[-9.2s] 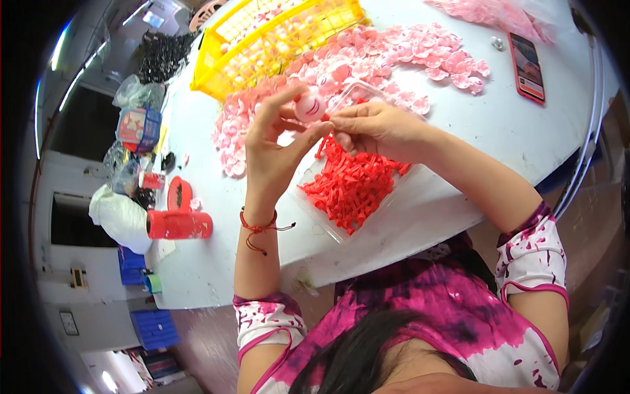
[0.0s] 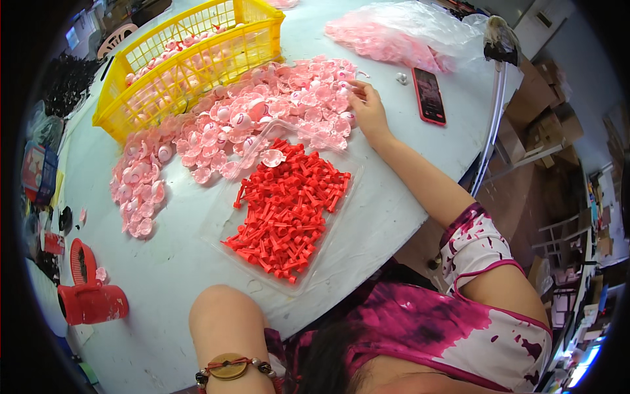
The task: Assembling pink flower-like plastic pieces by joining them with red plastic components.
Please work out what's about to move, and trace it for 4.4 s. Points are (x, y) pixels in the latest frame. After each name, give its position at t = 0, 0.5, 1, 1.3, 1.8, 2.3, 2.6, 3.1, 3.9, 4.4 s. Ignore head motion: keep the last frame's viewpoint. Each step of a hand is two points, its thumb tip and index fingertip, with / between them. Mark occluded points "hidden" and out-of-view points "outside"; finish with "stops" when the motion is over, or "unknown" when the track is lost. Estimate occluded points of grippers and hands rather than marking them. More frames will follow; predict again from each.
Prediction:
pink plastic half shell: hidden hidden hidden hidden (254, 134) (247, 137) (252, 131) (260, 121) (248, 140) (248, 146)
right hand: (349, 94)/(351, 84) (326, 123)/(337, 106) (326, 126)/(323, 112) (332, 103)/(324, 97) (260, 124)/(237, 120) (262, 138)/(243, 125) (260, 139)/(243, 118) (266, 123)/(258, 113) (256, 145)/(243, 134) (253, 160)/(245, 137)

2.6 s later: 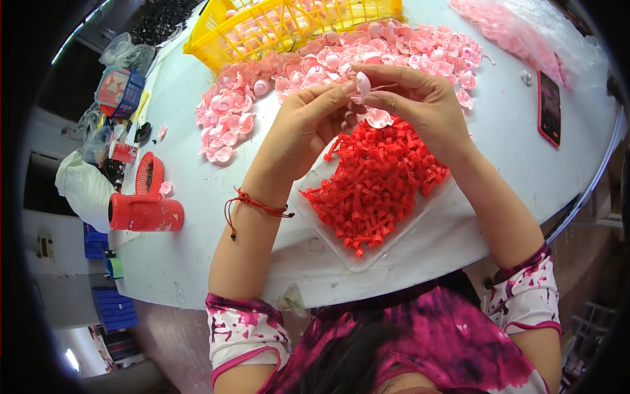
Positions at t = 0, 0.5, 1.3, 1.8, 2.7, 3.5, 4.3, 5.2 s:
pink plastic half shell: (363, 86) (375, 77) (357, 94) (355, 101) (365, 87) hidden (361, 97) (366, 87)
pink plastic half shell: hidden hidden (335, 118) (327, 114) (349, 95) hidden hidden hidden
left hand: (342, 85)/(360, 93) (294, 103)/(293, 99) (327, 117)/(336, 99) (320, 111)/(333, 96) (340, 94)/(345, 76) (361, 87)/(366, 81) (262, 117)/(256, 111) (334, 96)/(359, 77)
right hand: (372, 97)/(356, 69) (382, 81)/(373, 68) (365, 101)/(353, 86) (359, 117)/(354, 90) (375, 95)/(364, 75) (373, 107)/(368, 67) (359, 114)/(357, 83) (382, 79)/(359, 73)

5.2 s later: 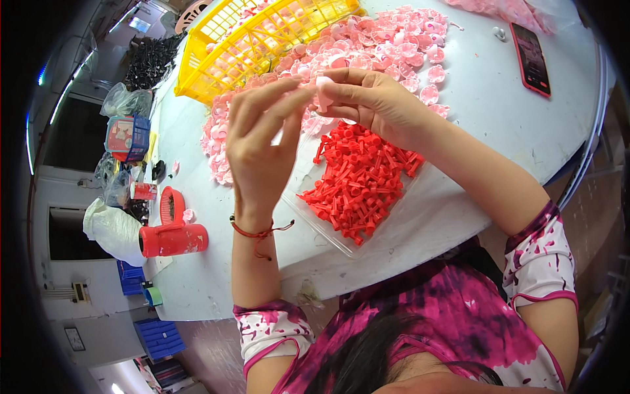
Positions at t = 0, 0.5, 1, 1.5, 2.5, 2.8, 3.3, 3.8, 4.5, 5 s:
pink plastic half shell: (324, 93) (326, 91) (330, 90) (325, 85) (316, 77) (315, 81) (294, 89) (296, 89) stops
pink plastic half shell: hidden (311, 87) (305, 87) (306, 84) (310, 79) (310, 82) (291, 89) (293, 89) (299, 92) (298, 88)
red plastic peg: hidden hidden hidden hidden hidden hidden hidden hidden (346, 133) (327, 89)
left hand: (297, 109)/(308, 88) (313, 110)/(298, 75) (317, 107)/(298, 75) (337, 101)/(326, 73) (317, 94)/(300, 77) (322, 101)/(306, 68) (304, 98)/(294, 73) (307, 97)/(295, 74) (314, 99)/(303, 76) (304, 99)/(298, 76)
right hand: (333, 82)/(317, 81) (335, 83)/(317, 83) (338, 83)/(320, 78) (360, 70)/(338, 72) (343, 80)/(335, 68) (343, 80)/(332, 72) (352, 111)/(343, 105) (358, 132)/(345, 127) (355, 132)/(350, 126) (341, 95)/(332, 86)

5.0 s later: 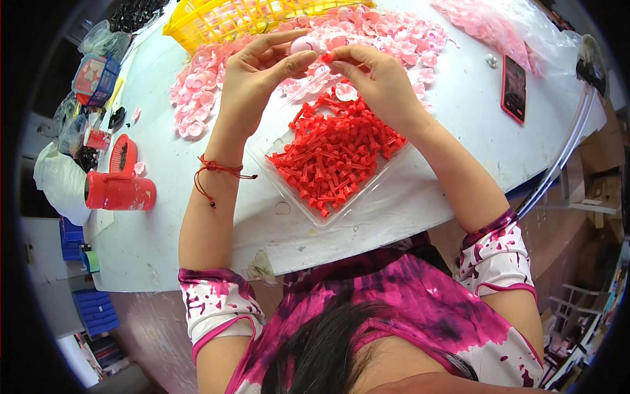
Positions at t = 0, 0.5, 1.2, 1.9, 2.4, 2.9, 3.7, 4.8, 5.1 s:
pink plastic half shell: (305, 48) (313, 59) (311, 58) hidden hidden hidden (299, 83) (307, 59) (307, 58)
pink plastic half shell: (303, 47) (311, 58) (308, 57) hidden hidden hidden (298, 85) (306, 61) (306, 60)
red plastic peg: (327, 58) (330, 61) (331, 56) hidden hidden hidden (314, 92) hidden hidden
left hand: (307, 58)/(306, 37) (311, 65)/(311, 44) (303, 58)/(307, 44) (255, 29)/(284, 44) (318, 126)/(305, 141) (285, 137)/(289, 134) (279, 82)/(281, 73) (313, 72)/(303, 42) (314, 74)/(308, 40)
right hand: (339, 67)/(332, 57) (342, 67)/(333, 60) (356, 68)/(342, 53) (353, 40)/(343, 38) (348, 55)/(338, 48) (347, 59)/(338, 49) (321, 94)/(314, 93) (322, 80)/(305, 86) (320, 83)/(307, 81)

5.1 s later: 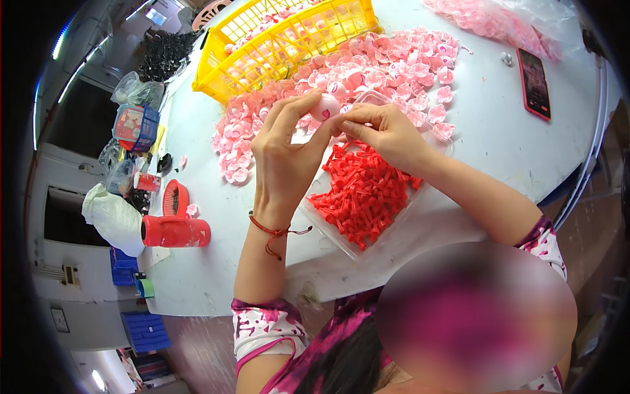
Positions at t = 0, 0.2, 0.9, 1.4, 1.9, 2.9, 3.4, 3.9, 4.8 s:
pink plastic half shell: (325, 107) (324, 106) (302, 65) hidden hidden hidden hidden hidden hidden
pink plastic half shell: (324, 109) (323, 108) (301, 66) hidden hidden hidden hidden hidden hidden
pink plastic half shell: hidden hidden hidden hidden hidden (336, 112) (341, 97) (338, 96) (343, 93)
pink plastic half shell: hidden hidden hidden hidden hidden hidden (301, 99) (326, 98) (337, 95)
left hand: (333, 122)/(320, 93) (336, 120)/(314, 88) (303, 72)/(285, 46) (292, 76)/(290, 72) (295, 102)/(294, 94) (260, 126)/(254, 121) (288, 99)/(296, 92) (302, 102)/(316, 89) (322, 102)/(326, 83)
right hand: (341, 127)/(331, 127) (341, 125)/(329, 125) (340, 117)/(327, 112) (331, 162)/(328, 157) (334, 130)/(328, 131) (343, 127)/(336, 104) (346, 110)/(339, 92) (347, 109)/(335, 86) (351, 106)/(345, 86)

